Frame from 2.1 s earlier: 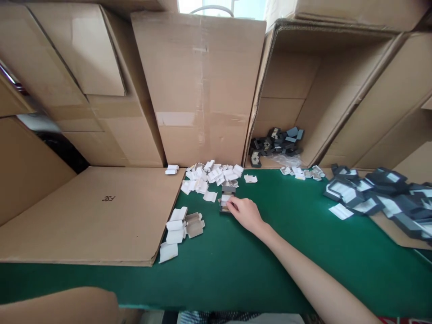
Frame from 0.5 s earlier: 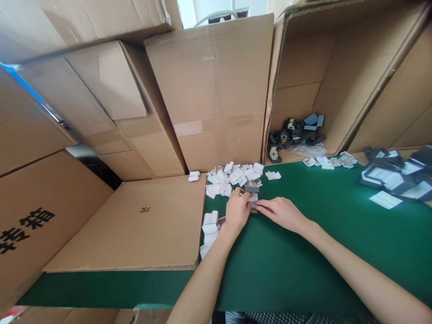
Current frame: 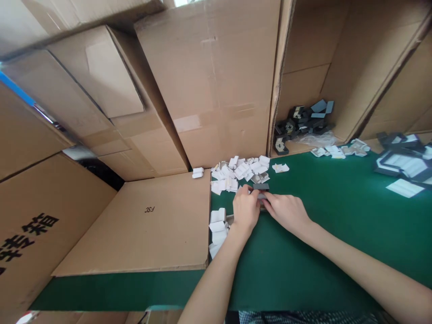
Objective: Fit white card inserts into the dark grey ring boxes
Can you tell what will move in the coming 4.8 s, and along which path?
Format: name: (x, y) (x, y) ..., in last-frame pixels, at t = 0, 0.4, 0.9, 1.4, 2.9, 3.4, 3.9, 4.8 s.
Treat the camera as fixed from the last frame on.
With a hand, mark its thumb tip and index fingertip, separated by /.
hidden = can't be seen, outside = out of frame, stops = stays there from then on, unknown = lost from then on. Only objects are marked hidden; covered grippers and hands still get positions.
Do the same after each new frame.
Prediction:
dark grey ring box: (261, 195) (261, 194) (262, 193) (262, 193) (272, 198) (270, 192) (273, 196) (272, 181)
left hand: (255, 199)/(258, 194) (256, 199)/(258, 195) (258, 200)/(261, 193) (258, 199)/(259, 195) (269, 207)/(270, 188) (268, 205)/(273, 188) (271, 214)/(273, 191) (256, 184)/(256, 178)

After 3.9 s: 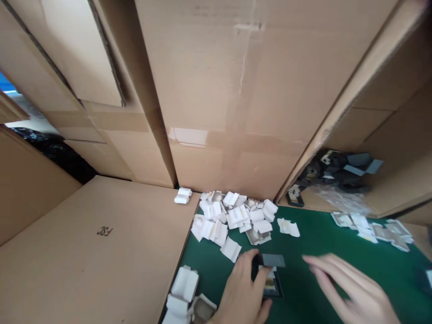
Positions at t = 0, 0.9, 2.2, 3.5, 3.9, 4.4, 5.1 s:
dark grey ring box: (271, 274) (282, 283) stops
white folded card insert: hidden (270, 244) (289, 294) (289, 314) (297, 318) (299, 323) outside
left hand: (262, 304)/(273, 268) (255, 273)/(257, 257) (279, 302)/(292, 283) outside/(290, 295) outside/(298, 288) (292, 308)/(309, 312) (294, 313)/(303, 316)
right hand: (316, 281)/(306, 267) (287, 263)/(282, 256) (300, 311)/(293, 288) outside/(291, 307) outside/(294, 303) outside/(307, 318) outside

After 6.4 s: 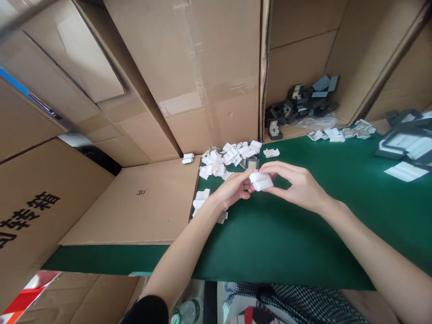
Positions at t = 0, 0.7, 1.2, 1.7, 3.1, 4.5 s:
dark grey ring box: (252, 166) (258, 173) stops
white folded card insert: (261, 182) (271, 175) (268, 181) (266, 181) (267, 182) (260, 183)
left hand: (255, 169)/(258, 181) (256, 186)/(259, 187) (260, 190)/(260, 190) (260, 190)/(258, 192) (261, 191)/(260, 185) (261, 188)/(264, 179)
right hand: (267, 186)/(260, 176) (273, 181)/(274, 177) (271, 185)/(268, 181) (269, 185)/(266, 184) (267, 188)/(262, 181) (265, 182)/(265, 183)

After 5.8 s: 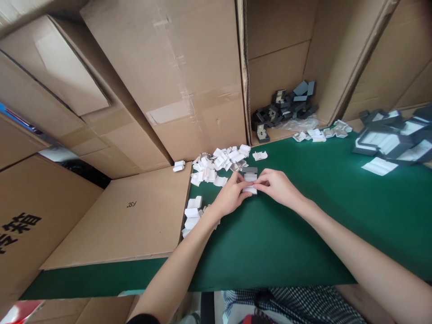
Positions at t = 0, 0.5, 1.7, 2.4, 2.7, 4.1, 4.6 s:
dark grey ring box: (250, 178) (250, 178) (251, 179) (259, 180) hidden (258, 194) (258, 194)
white folded card insert: (250, 189) (252, 187) (255, 187) (266, 190) hidden (257, 196) (258, 196)
left hand: (252, 193)/(257, 185) (250, 188)/(252, 186) (258, 199)/(253, 192) (272, 209)/(267, 190) (267, 208)/(266, 196) (249, 192)/(257, 175) (255, 190)/(257, 176)
right hand: (255, 185)/(254, 188) (253, 189)/(254, 184) (255, 188)/(254, 185) (261, 164)/(255, 166) (223, 163)/(216, 163) (269, 176)/(270, 165) (268, 176)/(267, 170)

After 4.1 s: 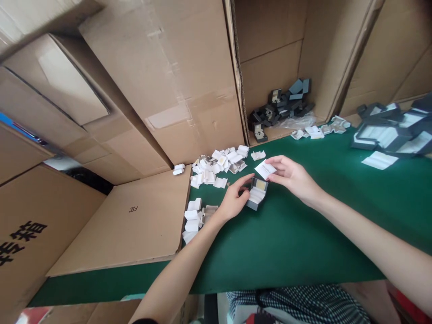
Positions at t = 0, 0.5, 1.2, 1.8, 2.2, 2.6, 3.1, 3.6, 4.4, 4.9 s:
white folded card insert: (256, 196) (257, 196) (255, 199) (257, 198) (256, 197) (256, 198) (253, 204) (258, 205) (249, 200) (254, 192)
white flat card insert: (265, 169) (264, 175) (256, 189) (256, 189) (255, 187) (253, 186) (253, 188) (253, 189) (249, 189) (255, 181)
left hand: (248, 192)/(255, 175) (254, 190)/(255, 176) (250, 182)/(256, 178) (250, 182)/(255, 177) (249, 182)/(254, 176) (248, 185)/(251, 178) (249, 189)/(248, 182) (250, 196)/(250, 186) (242, 192)/(245, 176) (244, 186)/(243, 176)
right hand: (266, 175)/(267, 165) (266, 176)/(265, 169) (259, 189)/(255, 192) (258, 188)/(257, 190) (258, 186)/(260, 189) (258, 187)/(259, 189) (255, 190)/(254, 183) (257, 190)/(253, 185) (255, 190)/(250, 178) (262, 180)/(257, 173)

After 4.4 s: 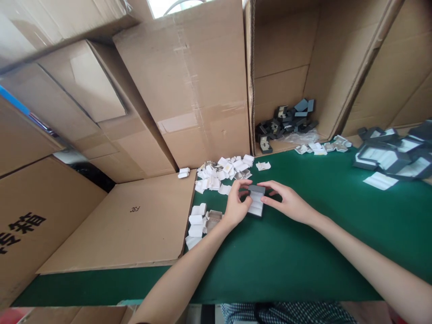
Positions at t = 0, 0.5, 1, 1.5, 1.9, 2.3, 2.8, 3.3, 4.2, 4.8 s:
dark grey ring box: (256, 201) (261, 194) (298, 179) hidden hidden hidden hidden hidden hidden hidden
white folded card insert: (255, 208) (260, 200) (300, 186) hidden hidden hidden hidden hidden hidden hidden
white flat card insert: (256, 197) (261, 189) (295, 176) hidden hidden hidden hidden hidden hidden hidden
dark grey ring box: (265, 145) (265, 145) (265, 145) (265, 145) (265, 145) (265, 145) (272, 151) (259, 176) (270, 178) (270, 178)
white folded card insert: hidden hidden hidden hidden hidden hidden hidden (251, 194) (249, 191) (260, 198)
left hand: (248, 199)/(252, 185) (251, 194)/(250, 184) (251, 196)/(252, 186) (255, 198)/(261, 191) (258, 201)/(263, 193) (267, 207)/(267, 194) (269, 209)/(267, 196) (256, 203)/(252, 181) (243, 190)/(244, 180) (254, 195)/(255, 184)
right hand: (263, 199)/(257, 187) (269, 190)/(264, 182) (302, 170)/(299, 166) unknown

